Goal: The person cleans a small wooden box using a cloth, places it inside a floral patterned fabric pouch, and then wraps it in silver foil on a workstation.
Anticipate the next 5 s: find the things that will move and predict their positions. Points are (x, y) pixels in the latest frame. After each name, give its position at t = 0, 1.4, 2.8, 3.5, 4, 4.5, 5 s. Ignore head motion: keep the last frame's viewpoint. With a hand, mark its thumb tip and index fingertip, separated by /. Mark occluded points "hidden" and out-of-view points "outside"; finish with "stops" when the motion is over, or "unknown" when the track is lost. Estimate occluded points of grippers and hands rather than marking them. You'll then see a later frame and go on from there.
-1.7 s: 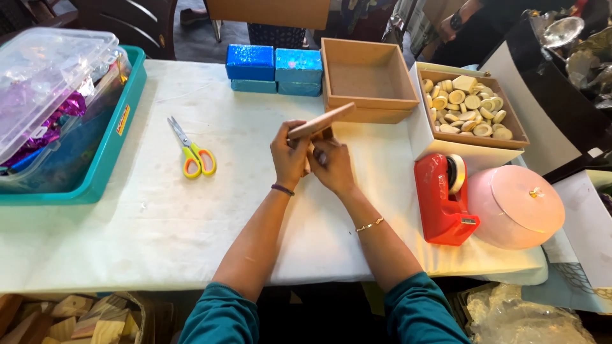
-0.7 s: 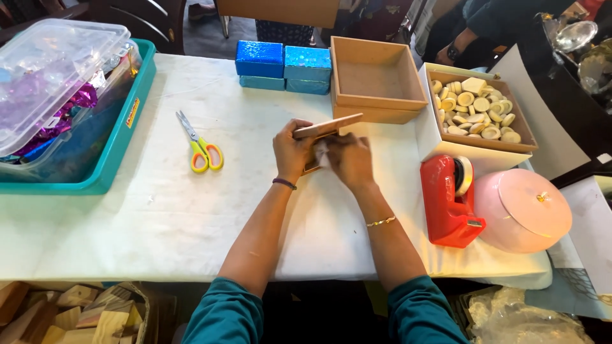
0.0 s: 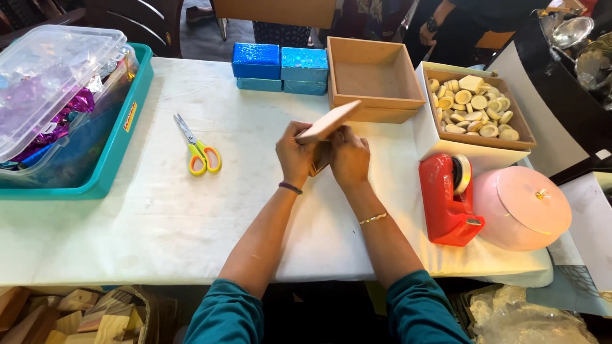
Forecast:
small hinged wooden box: (323, 137) (318, 139) (317, 136) (322, 133) (311, 132) (322, 145) (302, 145)
pale pink cloth: hidden (317, 152) (303, 168) (307, 161) (302, 168) (304, 175) (305, 172)
left hand: (314, 131)/(308, 128) (309, 130)/(311, 126) (298, 122)/(301, 122) (308, 126)/(309, 130) (292, 120)/(297, 125) (311, 126)/(311, 130) (293, 124)/(293, 130)
right hand: (330, 144)/(328, 137) (320, 154)/(313, 142) (302, 174)/(295, 163) (310, 169)/(298, 157) (307, 176)/(293, 165) (304, 185)/(295, 173) (308, 181)/(299, 173)

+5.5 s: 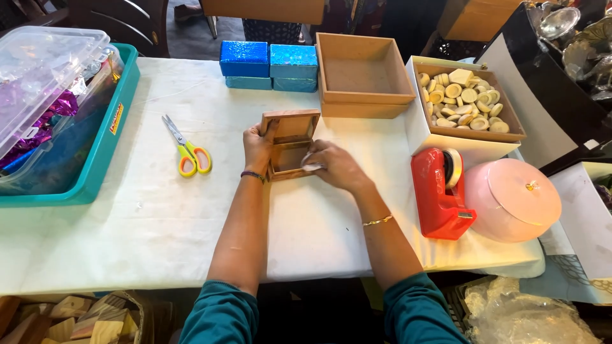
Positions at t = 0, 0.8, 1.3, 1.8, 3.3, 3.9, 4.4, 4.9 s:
small hinged wooden box: (290, 143) (294, 137) (288, 139) (270, 130) (252, 125) (287, 138) (296, 144) (302, 143)
pale pink cloth: (310, 163) (323, 137) (320, 141) (316, 143) (293, 185) (375, 212) (303, 172) (285, 181)
left hand: (278, 119)/(279, 128) (275, 117)/(276, 126) (263, 115)/(266, 123) (240, 112)/(249, 116) (228, 109)/(236, 112) (265, 116)/(271, 121) (280, 123)/(284, 131) (283, 123)/(287, 131)
right hand: (314, 173)/(305, 165) (323, 143)/(320, 127) (320, 150)/(313, 135) (315, 151)/(307, 136) (305, 208)/(280, 201) (392, 219)/(363, 207) (307, 188)/(297, 170) (288, 191)/(283, 175)

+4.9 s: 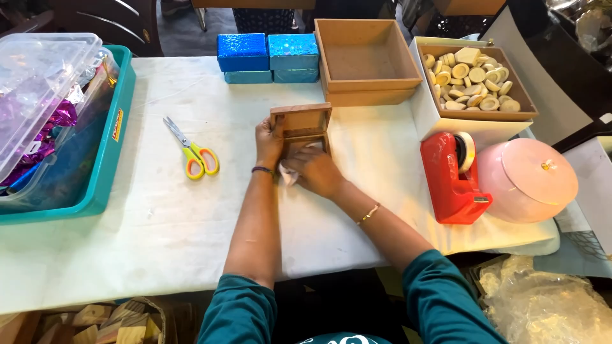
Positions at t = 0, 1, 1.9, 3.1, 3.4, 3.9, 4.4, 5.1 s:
pale pink cloth: (289, 172) (354, 144) (349, 150) (363, 139) stops
yellow floral fabric pouch: hidden hidden hidden (91, 79) (83, 69) (114, 62) (305, 163) (367, 132)
clear plastic container lid: (36, 92) (36, 92) (36, 92) (21, 91) (8, 74) (21, 104) stops
left hand: (281, 113)/(286, 121) (286, 117)/(283, 107) (274, 111)/(255, 97) (116, 94)/(83, 94) (89, 65)/(66, 82) (99, 43)/(96, 37) (289, 124)/(293, 119) (301, 159)/(296, 152)
right hand: (292, 182)/(286, 166) (337, 161)/(339, 140) (331, 166)/(338, 135) (346, 148)/(350, 130) (345, 149)/(350, 130) (347, 149)/(352, 131) (353, 149)/(335, 132) (386, 115)/(377, 113)

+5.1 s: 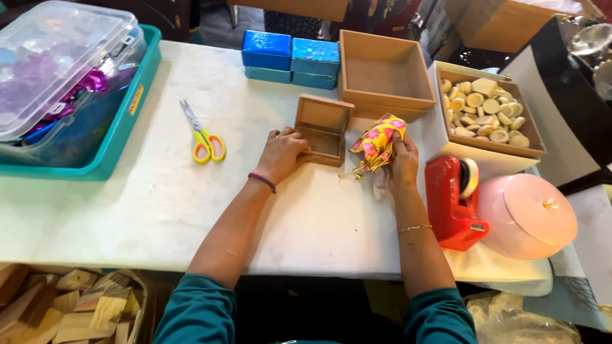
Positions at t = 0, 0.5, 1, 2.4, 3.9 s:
small hinged wooden box: (321, 132) (289, 112) stops
yellow floral fabric pouch: (379, 145) (364, 146) (340, 138) (335, 175) (337, 161)
left hand: (310, 161)/(306, 154) (287, 142)/(285, 133) (318, 136)/(306, 118) (320, 136)/(318, 136) (320, 149)/(320, 113)
right hand: (399, 131)/(391, 128) (385, 135)/(375, 131) (350, 151)/(349, 123) (362, 150)/(367, 131) (367, 143)/(387, 111)

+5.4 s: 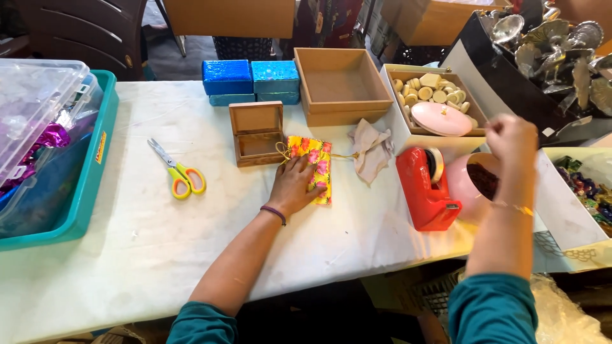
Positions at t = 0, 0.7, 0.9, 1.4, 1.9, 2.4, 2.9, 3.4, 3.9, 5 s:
pale pink cloth: (371, 150) (371, 150) (371, 150) (371, 150) (370, 152) (337, 161) (349, 155) (328, 180) (335, 164) (329, 170)
dark red bead string: hidden (534, 158) (544, 149) (340, 159) (302, 159) (293, 150) (283, 138) (279, 135) hidden (308, 154)
left hand: (324, 191)/(314, 164) (322, 186)/(318, 170) (322, 179)/(318, 166) (327, 176)/(334, 158) (298, 152)/(294, 151) (275, 140)/(321, 146) (233, 132)/(277, 111) (240, 137)/(283, 114) (266, 139)/(309, 133) (313, 161)/(320, 149)
right hand: (489, 128)/(489, 124) (549, 150)/(545, 152) (584, 127)/(572, 127) (353, 143)/(350, 149) (370, 148)/(371, 140) (300, 160)/(296, 138) (313, 160)/(306, 142) (294, 171)/(284, 152) (299, 167)/(298, 138) (328, 148)/(307, 137)

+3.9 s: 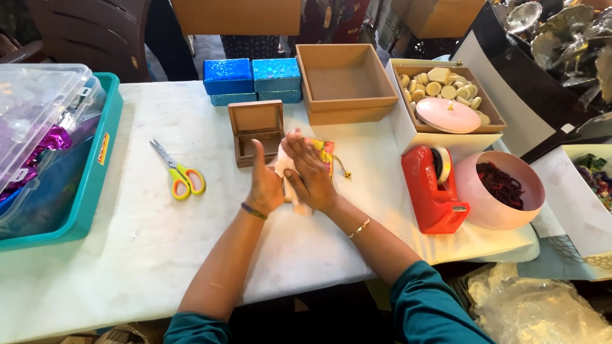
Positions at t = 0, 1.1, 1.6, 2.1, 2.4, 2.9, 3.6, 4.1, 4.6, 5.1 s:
pale pink cloth: (288, 170) (298, 173) (288, 192) (294, 166) (303, 197) (290, 190) (303, 166) (295, 195) (305, 157) (291, 158)
dark red bead string: hidden (299, 155) (262, 152) (255, 139) (256, 144) (258, 153) (255, 152) (253, 152) (236, 142) hidden
left hand: (254, 142)/(299, 134) (302, 163)/(311, 150) (227, 134)/(265, 131) (234, 133)/(276, 133) (296, 163)/(303, 154) (218, 133)/(255, 130) (297, 168)/(302, 143) (192, 135)/(259, 133) (180, 133)/(237, 119) (271, 155)/(318, 147)
right hand: (288, 169)/(285, 140) (319, 148)/(299, 138) (285, 166)/(289, 182) (315, 144)/(295, 147) (304, 154)/(287, 156) (285, 167)/(284, 182) (297, 165)/(287, 154) (283, 174)/(281, 182) (306, 151)/(307, 136) (307, 157)/(311, 131)

